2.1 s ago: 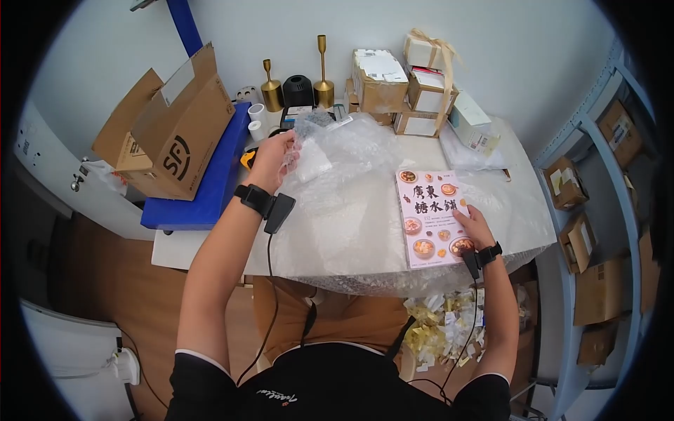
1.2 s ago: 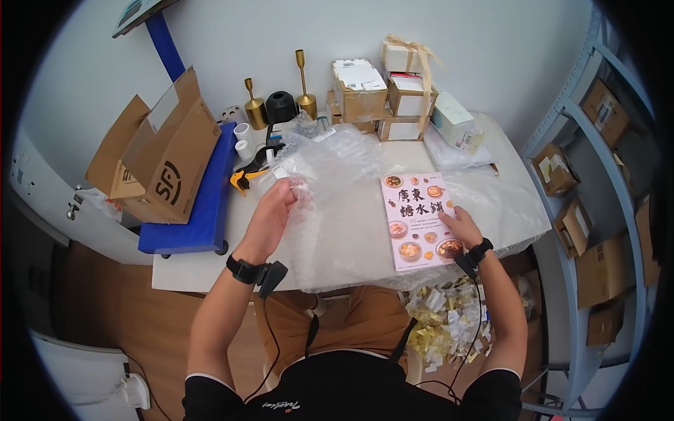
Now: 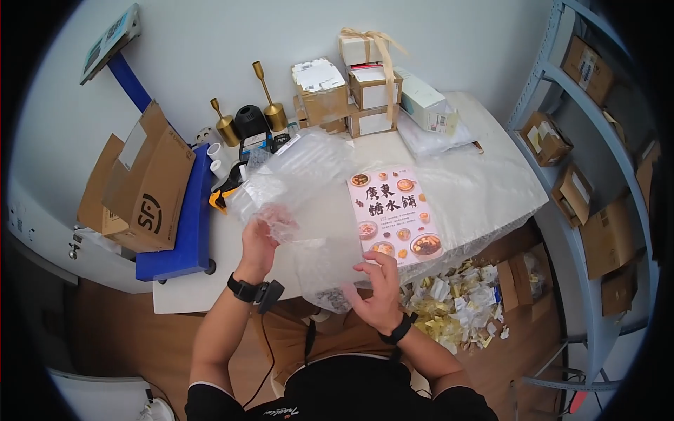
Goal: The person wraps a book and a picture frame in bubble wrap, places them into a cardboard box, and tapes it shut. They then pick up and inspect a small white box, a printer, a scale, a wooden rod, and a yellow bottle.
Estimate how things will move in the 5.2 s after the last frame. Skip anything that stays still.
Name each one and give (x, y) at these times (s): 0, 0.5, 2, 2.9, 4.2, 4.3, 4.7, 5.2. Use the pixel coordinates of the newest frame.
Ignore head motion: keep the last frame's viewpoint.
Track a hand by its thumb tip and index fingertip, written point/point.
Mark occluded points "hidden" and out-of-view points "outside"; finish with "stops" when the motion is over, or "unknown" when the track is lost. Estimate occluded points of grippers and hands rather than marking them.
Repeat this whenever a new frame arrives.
bubble wrap sheet: (374, 232) (384, 220) (428, 217) (432, 210) (437, 212) stops
left hand: (268, 211)/(289, 210) (299, 121)/(297, 131) (381, 291)/(380, 286) (380, 213)/(368, 179) (362, 175)/(362, 170) (362, 171)/(362, 171) (364, 169)/(360, 176) (378, 143)/(371, 139)
right hand: (346, 284)/(360, 265) (373, 314)/(376, 312) (429, 271)/(428, 275) (406, 264)/(407, 254) (418, 270)/(422, 259) (419, 272)/(422, 259) (420, 272)/(421, 262) (417, 276)/(417, 266)

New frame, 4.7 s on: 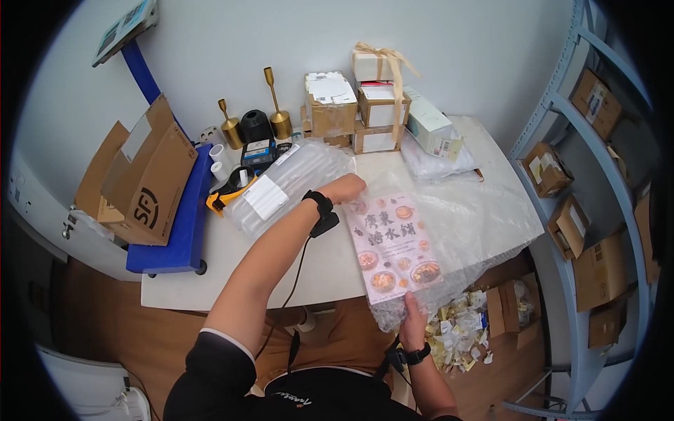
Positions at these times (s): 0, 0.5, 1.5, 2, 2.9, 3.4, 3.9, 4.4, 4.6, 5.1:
pink book: (394, 244) (394, 244) (393, 244) (393, 244) (395, 239) (391, 217) (416, 222) (416, 231) (415, 232) (376, 231)
bubble wrap sheet: (434, 237) (434, 236) (433, 238) (429, 242) (430, 234) (426, 225) (434, 223) (437, 232) (434, 235) (401, 244)
left hand: (364, 188)/(359, 195) (381, 164)/(374, 159) (380, 227)/(378, 197) (388, 262)/(389, 226) (378, 240)/(379, 238) (392, 212)/(370, 195) (407, 257)/(401, 228) (408, 265)/(404, 234) (406, 258)/(389, 241) (353, 244)/(355, 241)
right hand: (409, 295)/(411, 285) (406, 299)/(407, 288) (396, 265)/(406, 231) (425, 254)/(439, 225) (411, 242)/(418, 228) (391, 227)/(381, 229) (452, 219)/(437, 223) (444, 249)/(453, 230) (441, 249)/(453, 229) (426, 248)/(434, 232)

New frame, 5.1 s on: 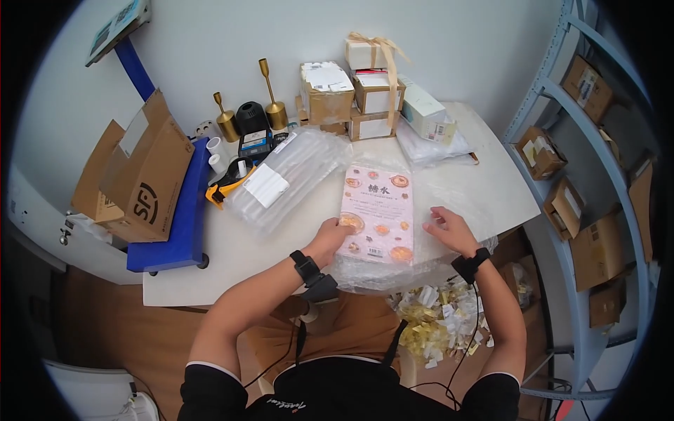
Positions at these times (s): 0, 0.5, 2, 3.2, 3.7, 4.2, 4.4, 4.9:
pink book: (377, 214) (363, 222) (373, 209) stops
bubble wrap sheet: (402, 226) (391, 234) (410, 221) (367, 209) (369, 218) (361, 234) (350, 236) (361, 224)
left hand: (355, 227)/(356, 225) (334, 230)/(336, 228) (368, 287)/(391, 265) (366, 292)/(372, 271) (364, 271)/(365, 257) (318, 229)/(324, 231) (293, 221)/(292, 208) (356, 312)/(376, 272)
right hand: (427, 229)/(433, 214) (443, 226)/(454, 224) (472, 257)/(464, 256) (317, 230)/(326, 221) (418, 240)/(424, 220) (343, 342)/(323, 329) (379, 304)/(375, 289) (382, 222)/(383, 193)

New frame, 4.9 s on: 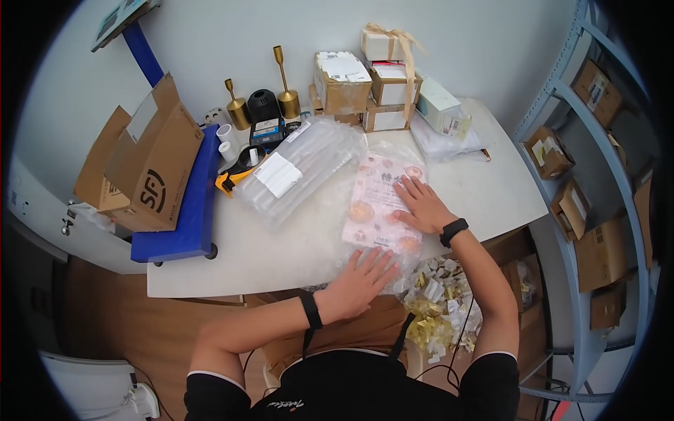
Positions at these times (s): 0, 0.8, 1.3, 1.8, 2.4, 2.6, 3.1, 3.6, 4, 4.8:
pink book: (385, 204) (385, 204) (385, 204) (385, 204) (380, 236) (381, 236) (380, 231) (386, 236) (394, 238) (382, 225)
bubble wrap sheet: (377, 216) (385, 202) (392, 196) (387, 198) (378, 234) (378, 233) (375, 230) (381, 235) (390, 236) (379, 222)
left hand: (370, 305)/(392, 265) (371, 229)/(377, 222) (373, 221)/(382, 196) (365, 239)/(381, 219) (345, 271)/(361, 256) (343, 268)/(360, 253) (344, 257)/(361, 245) (345, 246)/(360, 238) (345, 242)/(363, 226) (286, 198)/(275, 164)
right hand: (397, 214)/(398, 185) (414, 212)/(405, 204) (388, 260)/(388, 222) (392, 259)/(387, 220) (412, 191)/(422, 178) (398, 194)/(406, 181) (386, 205)/(398, 184) (404, 216)/(409, 197) (418, 218)/(416, 204) (405, 197)/(416, 180)

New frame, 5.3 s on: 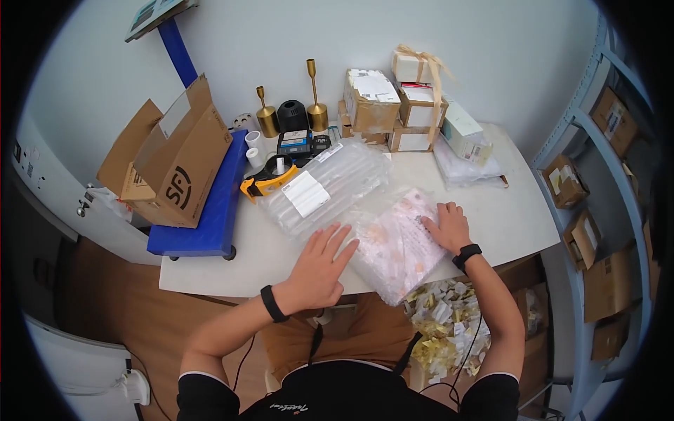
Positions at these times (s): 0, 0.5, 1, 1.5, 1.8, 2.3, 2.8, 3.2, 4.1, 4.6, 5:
pink book: (399, 245) (405, 246) (408, 249) (407, 256) (385, 240) (366, 166) (370, 149) (361, 152) (291, 91) (71, 150) (133, 174)
bubble wrap sheet: (397, 243) (403, 246) (406, 250) (403, 257) (380, 242) (358, 162) (362, 144) (353, 147) (277, 88) (68, 153) (125, 177)
open SF cardboard box: (168, 160) (168, 160) (168, 160) (168, 160) (168, 160) (168, 160) (166, 175) (162, 179) (170, 170) (175, 181) (188, 176)
left hand: (337, 279)/(353, 238) (375, 263)/(369, 227) (391, 263)/(372, 236) (370, 260)/(358, 235) (344, 265)/(334, 230) (145, 168)/(153, 158) (135, 160)/(132, 167) (127, 175)/(125, 180) (147, 168)/(149, 191) (187, 239)/(179, 230) (148, 222)/(137, 218)
right hand: (426, 221)/(440, 208) (444, 237)/(457, 223) (421, 270)/(428, 254) (407, 298)/(431, 272) (400, 288)/(405, 260) (403, 222)/(377, 204) (412, 205)/(388, 184) (403, 208)/(382, 188) (314, 171)/(312, 133) (89, 149)/(83, 151) (165, 202)/(153, 179)

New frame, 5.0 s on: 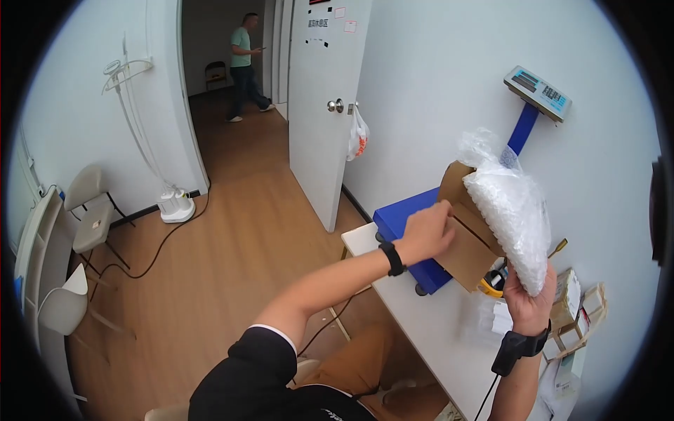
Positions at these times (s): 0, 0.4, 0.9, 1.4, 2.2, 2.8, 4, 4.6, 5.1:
pink book: (512, 219) (514, 254) (503, 238) (507, 247) (479, 241) (505, 232) stops
bubble wrap sheet: (510, 214) (511, 251) (504, 236) (508, 246) (480, 240) (506, 230) stops
open SF cardboard box: (471, 226) (474, 220) (481, 256) (488, 251) (480, 245) (476, 242) (465, 212) stops
left hand: (452, 229)/(447, 215) (451, 199)/(433, 182) (447, 218)/(446, 211) (457, 223)/(456, 219) (446, 220)/(445, 219) (439, 209)/(437, 211) (487, 273)/(501, 240) (483, 325)/(465, 304) (485, 320)/(464, 309)
right hand: (516, 263)/(522, 243) (529, 286)/(527, 272) (519, 253)/(511, 243) (514, 256)/(511, 253) (477, 247)/(495, 254) (467, 293)/(487, 276) (529, 322)/(542, 311) (533, 331)/(539, 334) (532, 339)/(528, 345)

